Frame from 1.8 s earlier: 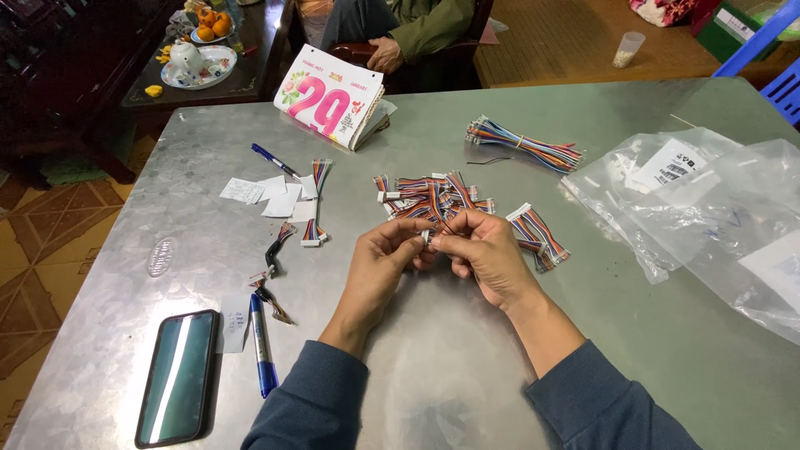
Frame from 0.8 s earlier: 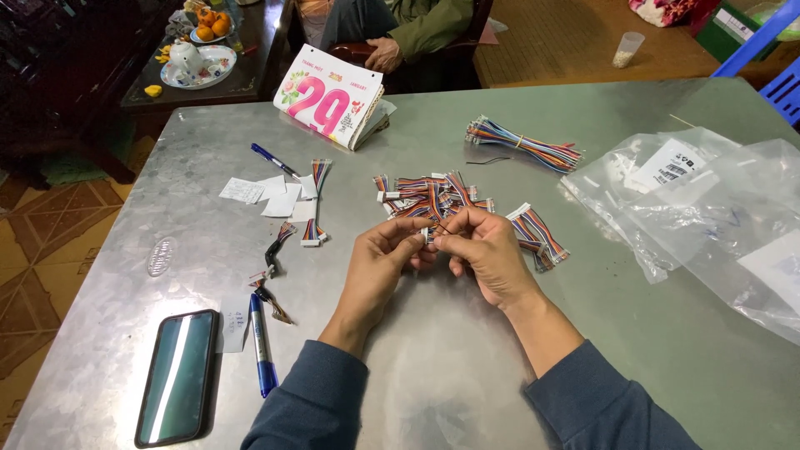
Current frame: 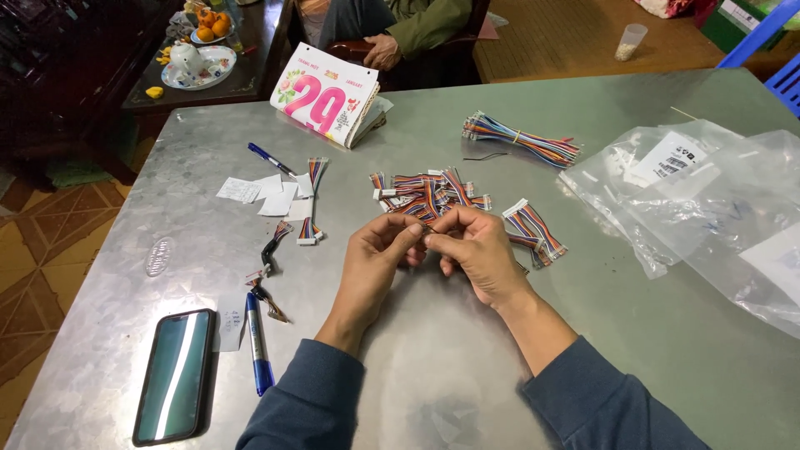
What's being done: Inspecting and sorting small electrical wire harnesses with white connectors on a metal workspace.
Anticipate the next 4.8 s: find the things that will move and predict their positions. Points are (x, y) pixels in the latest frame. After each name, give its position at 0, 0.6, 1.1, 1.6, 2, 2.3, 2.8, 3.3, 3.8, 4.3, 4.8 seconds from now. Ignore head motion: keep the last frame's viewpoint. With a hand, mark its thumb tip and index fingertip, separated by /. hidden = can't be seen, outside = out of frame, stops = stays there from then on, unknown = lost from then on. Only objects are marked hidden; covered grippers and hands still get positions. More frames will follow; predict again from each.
multicolored wire harness with white connectors: (436, 228) (433, 227) (432, 225) (431, 231) (432, 231) (432, 232) (431, 233) (492, 240) (511, 237) (530, 235) (530, 235)
multicolored wire harness with white connectors: hidden hidden hidden hidden hidden hidden hidden hidden (438, 207) (419, 205) (409, 220)
left hand: (419, 228)/(423, 223) (416, 236)/(425, 221) (415, 236)/(423, 220) (413, 238)/(422, 221) (417, 238)/(425, 222) (417, 238)/(427, 222) (417, 237)/(428, 221) (376, 241)/(380, 217) (403, 251)/(408, 241) (378, 235)/(386, 223) (422, 237)/(421, 239)
right hand: (422, 239)/(431, 234) (428, 236)/(439, 233) (427, 237)/(438, 236) (429, 225)/(436, 226) (430, 236)/(439, 236) (428, 239)/(436, 238) (426, 239)/(434, 234) (491, 213)/(499, 202) (453, 220)/(446, 212) (427, 233)/(434, 218) (430, 249)/(432, 223)

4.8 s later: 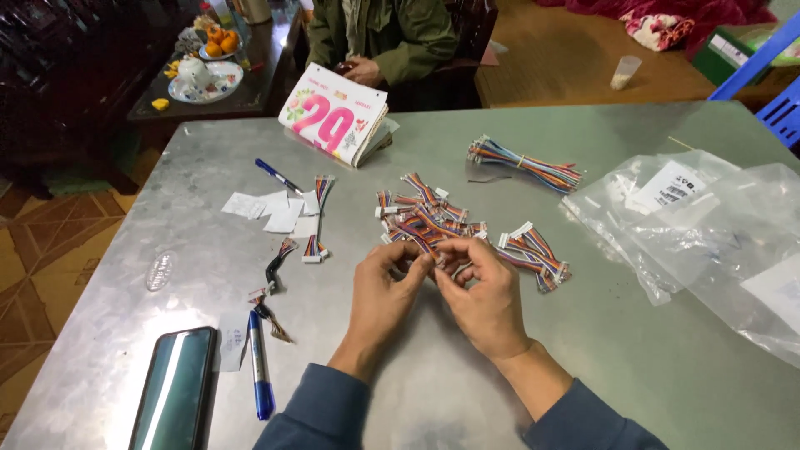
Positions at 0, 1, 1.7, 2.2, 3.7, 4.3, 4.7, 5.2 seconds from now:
multicolored wire harness with white connectors: (418, 241) (452, 246) (450, 250) (471, 250) (438, 255) (440, 252) (447, 247) (449, 247)
left hand: (429, 258)/(428, 260) (425, 272)/(428, 279) (440, 270)/(441, 281) (427, 287)/(413, 275) (421, 254)/(425, 243) (420, 256)/(428, 243) (430, 254)/(434, 251) (426, 262)/(432, 240)
right hand: (437, 270)/(440, 245) (442, 253)/(444, 248) (473, 224)/(464, 231) (455, 241)/(458, 241) (433, 266)/(438, 264) (435, 262)/(438, 262) (436, 258)/(442, 255) (441, 262)/(447, 258)

